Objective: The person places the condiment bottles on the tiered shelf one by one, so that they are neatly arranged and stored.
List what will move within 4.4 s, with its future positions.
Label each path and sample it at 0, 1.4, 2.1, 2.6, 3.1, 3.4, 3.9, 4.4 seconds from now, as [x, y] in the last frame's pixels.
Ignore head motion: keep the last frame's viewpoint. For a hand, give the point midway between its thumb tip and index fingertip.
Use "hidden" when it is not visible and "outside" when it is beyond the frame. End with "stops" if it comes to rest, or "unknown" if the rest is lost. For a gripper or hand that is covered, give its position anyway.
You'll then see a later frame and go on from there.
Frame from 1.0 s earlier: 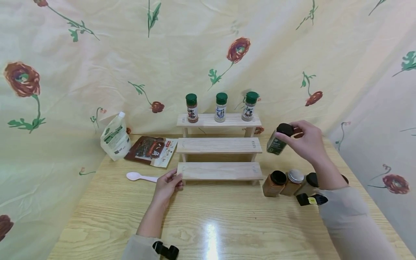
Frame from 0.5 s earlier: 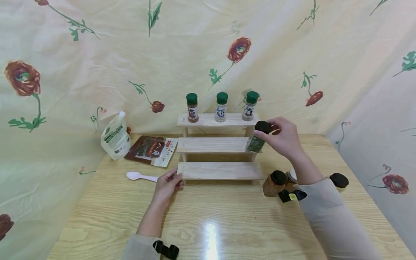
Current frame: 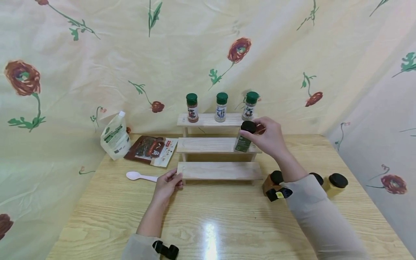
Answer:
black-capped jar of green herbs: [244, 137] [214, 135] [199, 134] [192, 135] stops
right hand: [252, 129] [219, 126] [202, 126] [195, 126] [199, 126] [212, 130] [228, 138] [243, 144]

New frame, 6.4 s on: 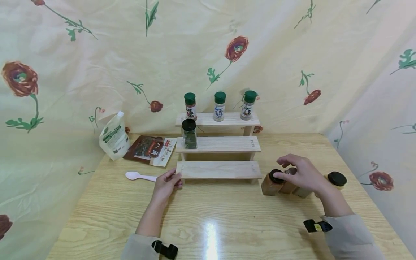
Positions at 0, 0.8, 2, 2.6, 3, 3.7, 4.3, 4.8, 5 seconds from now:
black-capped jar of red spice: [272, 183] [273, 181] [267, 163] [256, 146] [248, 140] [226, 135] [221, 133] stops
right hand: [282, 169] [280, 180] [276, 158] [265, 140] [256, 133] [233, 128] [226, 126] [237, 129] [245, 133]

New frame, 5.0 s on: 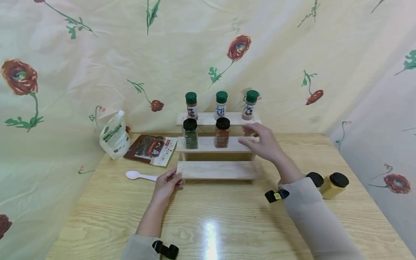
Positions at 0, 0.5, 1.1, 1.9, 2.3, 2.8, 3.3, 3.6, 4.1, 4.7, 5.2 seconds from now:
silver-capped jar of brown spice: [288, 183] [288, 183] [288, 183] [291, 181] [291, 180] [289, 171] [286, 158] [282, 150] [272, 140] [259, 136] [253, 134]
right hand: [246, 133] [263, 144] [282, 156] [297, 179] [298, 180] [298, 168] [295, 154] [291, 145] [281, 135] [266, 131] [260, 128]

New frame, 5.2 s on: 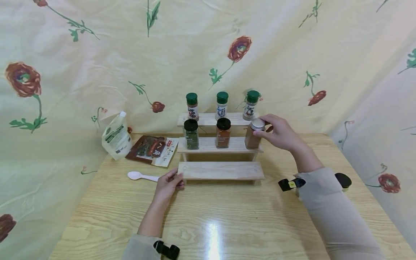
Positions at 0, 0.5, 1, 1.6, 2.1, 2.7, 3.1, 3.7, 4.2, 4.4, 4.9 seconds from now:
black-capped jar of gray powder: [308, 189] [308, 189] [308, 189] [308, 189] [308, 189] [311, 187] [309, 187] [297, 179] [283, 171] [275, 168] [258, 165]
right hand: [261, 128] [262, 128] [279, 141] [297, 158] [315, 171] [321, 181] [318, 181] [306, 173] [292, 166] [285, 163] [266, 160]

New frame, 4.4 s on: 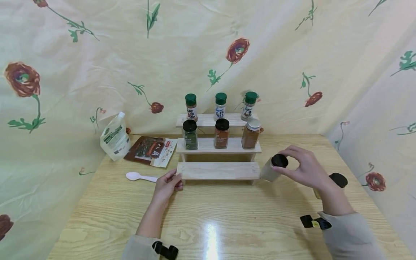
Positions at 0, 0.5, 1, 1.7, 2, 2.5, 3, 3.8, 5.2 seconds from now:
black-capped jar of gray powder: [273, 168] [256, 165] [239, 165] [215, 162] [209, 163] stops
right hand: [282, 162] [264, 160] [245, 160] [219, 156] [212, 157] [213, 157] [234, 159] [280, 162] [338, 178]

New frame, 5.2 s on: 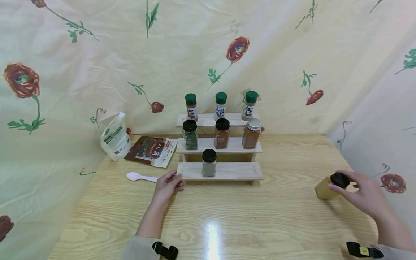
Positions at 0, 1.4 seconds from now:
black-capped jar of yellow powder: [332, 186] [286, 173]
right hand: [340, 178] [294, 170]

